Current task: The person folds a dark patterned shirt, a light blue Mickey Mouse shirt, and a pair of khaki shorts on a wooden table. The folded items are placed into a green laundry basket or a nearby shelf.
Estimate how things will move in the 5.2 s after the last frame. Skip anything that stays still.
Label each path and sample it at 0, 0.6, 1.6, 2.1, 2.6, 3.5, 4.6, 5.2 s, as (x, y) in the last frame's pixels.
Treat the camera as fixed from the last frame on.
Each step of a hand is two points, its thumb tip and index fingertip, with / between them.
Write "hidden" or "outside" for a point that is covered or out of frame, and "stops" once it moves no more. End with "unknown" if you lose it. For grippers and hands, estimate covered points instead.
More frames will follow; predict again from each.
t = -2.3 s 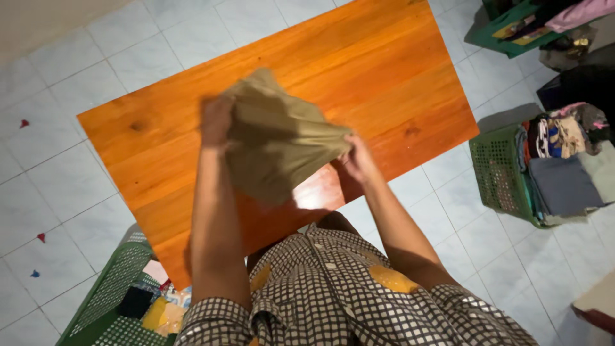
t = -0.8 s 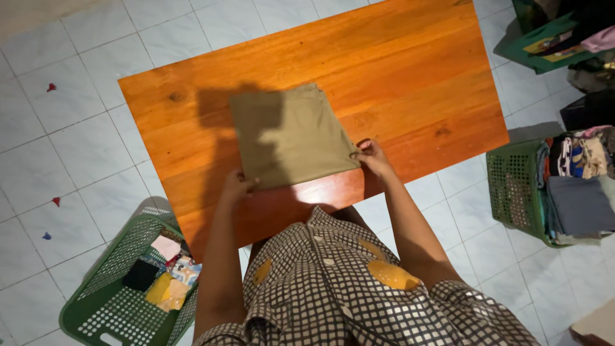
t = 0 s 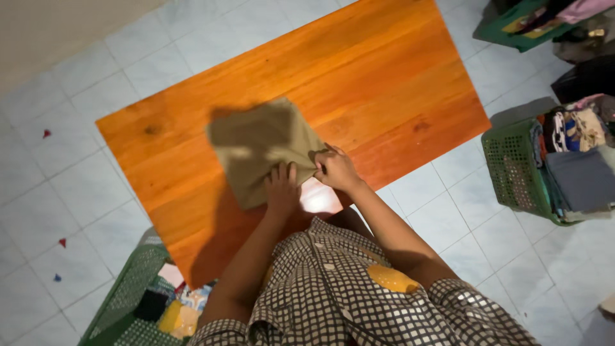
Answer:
khaki shorts: (264, 152) (529, 172) outside outside outside outside outside outside
left hand: (306, 194)/(294, 166) (476, 150)/(476, 153) outside outside outside outside outside outside
right hand: (319, 169)/(320, 163) (526, 114)/(528, 112) outside outside outside outside outside outside

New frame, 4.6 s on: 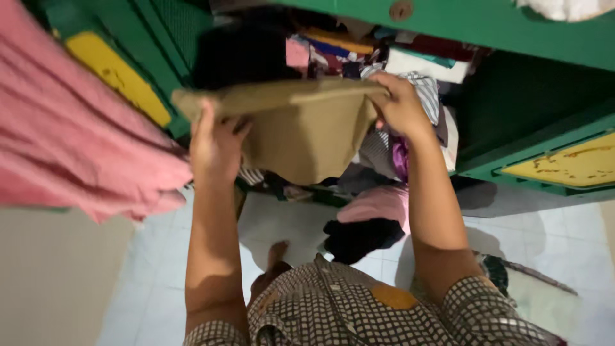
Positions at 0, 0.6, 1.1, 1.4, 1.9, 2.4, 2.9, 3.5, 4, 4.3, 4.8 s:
khaki shorts: (293, 123) (261, 83) (240, 120) stops
white chevron-striped garment: (423, 92) (423, 92) (423, 92) (390, 103) (389, 103) (402, 91) (370, 70) (261, 78) (271, 63) stops
light blue comb: (331, 107) (331, 107) (331, 107) (331, 107) (331, 107) (331, 107) (331, 107) (331, 91) (329, 90) (374, 103) outside
left hand: (203, 106)/(211, 95) (211, 99)/(206, 86) (238, 125)/(244, 131) (315, 117)/(315, 115) (357, 104)/(349, 105) (374, 77)/(363, 70) (324, 53)/(304, 36) (225, 91)/(209, 83) (277, 96)/(254, 67) (320, 98)/(328, 83) outside
right hand: (374, 92)/(367, 86) (315, 107)/(308, 88) (341, 113)/(348, 103) (423, 108)/(442, 107) (430, 100)/(431, 104) (439, 88)/(455, 81) (415, 59)/(436, 45) (320, 107)/(334, 98) (340, 109)/(344, 97) (378, 108)/(376, 93) outside

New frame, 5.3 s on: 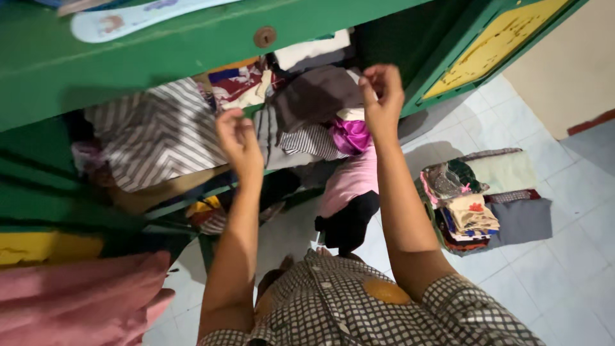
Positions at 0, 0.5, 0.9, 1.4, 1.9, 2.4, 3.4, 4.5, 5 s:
folded brown garment with cream cloth beneath: (317, 96) (319, 96) (327, 89) (346, 93) (346, 90) (343, 88) (196, 137) (175, 145) (181, 127)
left hand: (249, 124)/(239, 116) (282, 114)/(279, 122) (305, 94)/(291, 100) (323, 104)/(309, 106) (332, 105)/(307, 101) (324, 121)/(317, 121) (136, 125)/(148, 116) (142, 134)/(137, 131) (143, 125)/(136, 119)
right hand: (362, 82)/(368, 76) (354, 87)/(356, 94) (354, 77)/(354, 70) (373, 109)/(378, 106) (370, 111)/(379, 103) (374, 83)/(369, 77) (212, 99)/(226, 64) (188, 119)/(211, 102) (202, 99)/(208, 96)

